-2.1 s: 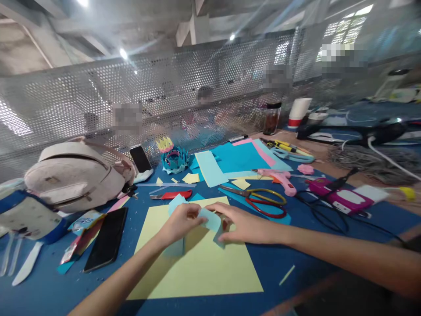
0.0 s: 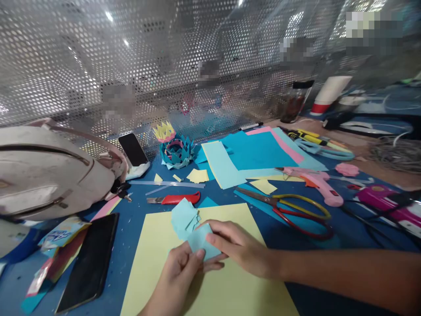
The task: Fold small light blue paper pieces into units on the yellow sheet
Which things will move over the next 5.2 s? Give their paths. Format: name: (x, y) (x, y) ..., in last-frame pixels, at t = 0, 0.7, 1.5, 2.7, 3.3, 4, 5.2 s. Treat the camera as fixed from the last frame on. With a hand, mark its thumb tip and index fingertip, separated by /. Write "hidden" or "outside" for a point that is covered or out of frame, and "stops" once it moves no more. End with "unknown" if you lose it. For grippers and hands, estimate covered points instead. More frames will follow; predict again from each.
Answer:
light blue paper strip: (204, 243) (206, 248) (203, 245) (195, 242) (197, 248) (209, 266) (211, 269)
left hand: (206, 246)/(218, 241) (208, 251)/(219, 249) (208, 248)/(218, 246) (196, 245)/(192, 220) (196, 239)/(184, 235) (204, 246)/(201, 246) (204, 248)/(203, 255)
right hand: (205, 237)/(206, 247) (206, 234)/(200, 250) (206, 238)/(204, 254) (205, 241)/(221, 258) (211, 239)/(205, 248) (203, 254)/(208, 258) (205, 255)/(206, 262)

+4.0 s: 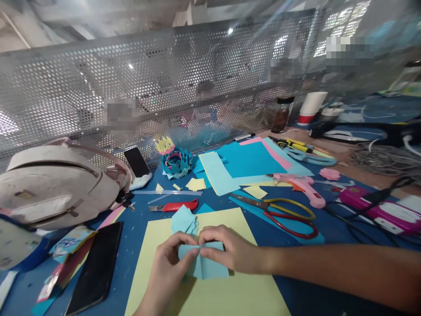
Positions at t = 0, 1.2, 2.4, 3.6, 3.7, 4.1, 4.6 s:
light blue paper strip: (204, 262) (205, 264) (196, 242) (193, 234) (208, 224) (197, 237) (201, 238)
left hand: (199, 244)/(197, 245) (200, 246)/(198, 253) (192, 240)/(186, 242) (189, 233)/(184, 244) (183, 229)/(177, 241) (184, 226)/(187, 250) (179, 246)/(179, 246)
right hand: (199, 252)/(203, 256) (200, 252)/(201, 260) (197, 238)/(205, 235) (199, 226)/(209, 230) (201, 222)/(210, 225) (200, 230)/(193, 220) (199, 231)/(208, 236)

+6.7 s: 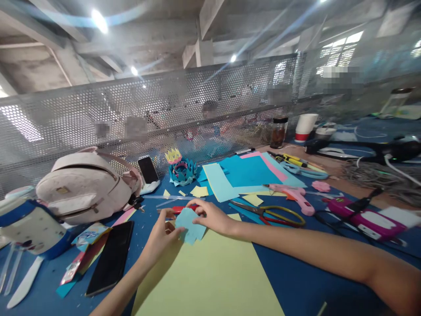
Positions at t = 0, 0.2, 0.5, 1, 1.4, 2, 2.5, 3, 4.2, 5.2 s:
stack of light blue paper squares: (190, 226) (192, 225) (195, 228) (199, 233) (202, 235) (200, 236) (201, 238) (196, 235) (175, 235) (175, 235)
left hand: (184, 226)/(179, 217) (189, 228)/(185, 221) (190, 229)/(188, 226) (195, 242)/(198, 224) (196, 238)/(202, 222) (198, 241)/(193, 235) (201, 236)/(197, 241) (195, 231)/(192, 238) (200, 254)/(206, 258) (195, 268)/(207, 261)
right hand: (193, 223)/(187, 210) (194, 221)/(189, 212) (196, 224)/(193, 218) (202, 230)/(196, 221) (201, 235)/(196, 227) (202, 236)/(196, 228) (199, 232)/(210, 226) (200, 224)/(203, 233) (213, 252)/(209, 254) (216, 255)/(209, 260)

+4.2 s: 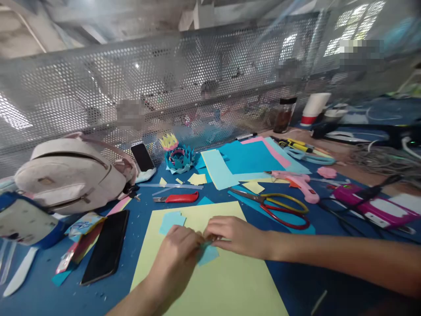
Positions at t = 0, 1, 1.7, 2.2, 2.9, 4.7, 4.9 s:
small folded light blue paper square: (208, 254) (207, 249) (206, 250) (206, 249) (207, 247) (180, 229) (180, 229)
left hand: (197, 244)/(204, 248) (192, 259)/(205, 251) (192, 262)/(205, 251) (193, 257)/(205, 249) (196, 257)/(205, 248) unknown
right hand: (211, 242)/(207, 243) (214, 245)/(207, 250) (216, 246)/(208, 252) (215, 247)/(207, 253) (215, 246)/(207, 252) (218, 249)/(210, 254) (218, 248)/(211, 255)

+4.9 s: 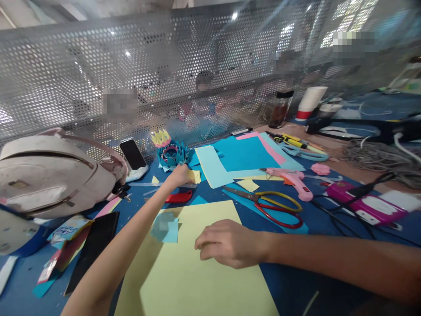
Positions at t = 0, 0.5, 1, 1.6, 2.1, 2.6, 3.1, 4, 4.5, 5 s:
small folded light blue paper square: (172, 233) (172, 233) (172, 233) (172, 233) (172, 233) (177, 233) (205, 252) (198, 250) stops
small yellow paper square: (194, 177) (193, 177) (192, 177) (191, 169) (187, 177) stops
left hand: (192, 176)/(190, 171) (194, 176)/(192, 171) (194, 174)/(192, 169) (190, 168)/(188, 164) (184, 173)/(185, 167) (169, 227)/(169, 229) (193, 253)/(201, 255) (186, 265)/(196, 261) stops
right hand: (210, 252)/(204, 258) (210, 253)/(204, 258) (211, 254)/(204, 259) (212, 255)/(204, 260) (212, 255)/(206, 260) (210, 243)/(199, 243) (206, 246)/(203, 252) (209, 252)/(201, 251) (207, 252)/(200, 248) (205, 248)/(201, 248)

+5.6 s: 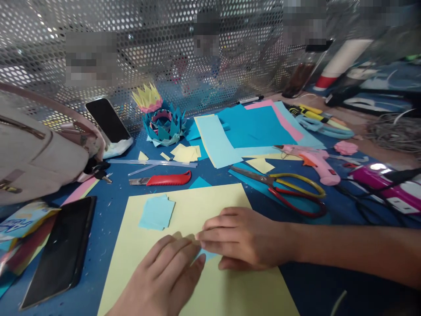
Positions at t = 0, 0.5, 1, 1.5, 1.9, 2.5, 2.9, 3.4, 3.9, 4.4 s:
small folded light blue paper square: (207, 254) (208, 253) (198, 263) (208, 258) (210, 259) (212, 261) (214, 264) (211, 263) (212, 266) (213, 266)
left hand: (197, 268)/(206, 261) (188, 278)/(202, 259) (174, 288)/(199, 264) (197, 272)/(198, 253) (201, 255)/(199, 248) (196, 247)/(197, 257) (204, 278)/(212, 273) (201, 287)/(215, 277) (203, 291)/(214, 279) (206, 291)/(212, 278)
right hand: (217, 270)/(199, 245) (217, 259)/(208, 244) (200, 275)/(184, 256) (220, 277)/(219, 243) (204, 249)/(212, 247) (214, 251)/(219, 245) (228, 261)/(213, 259) (226, 263)/(215, 260) (226, 265)/(215, 261) (226, 268)/(217, 263)

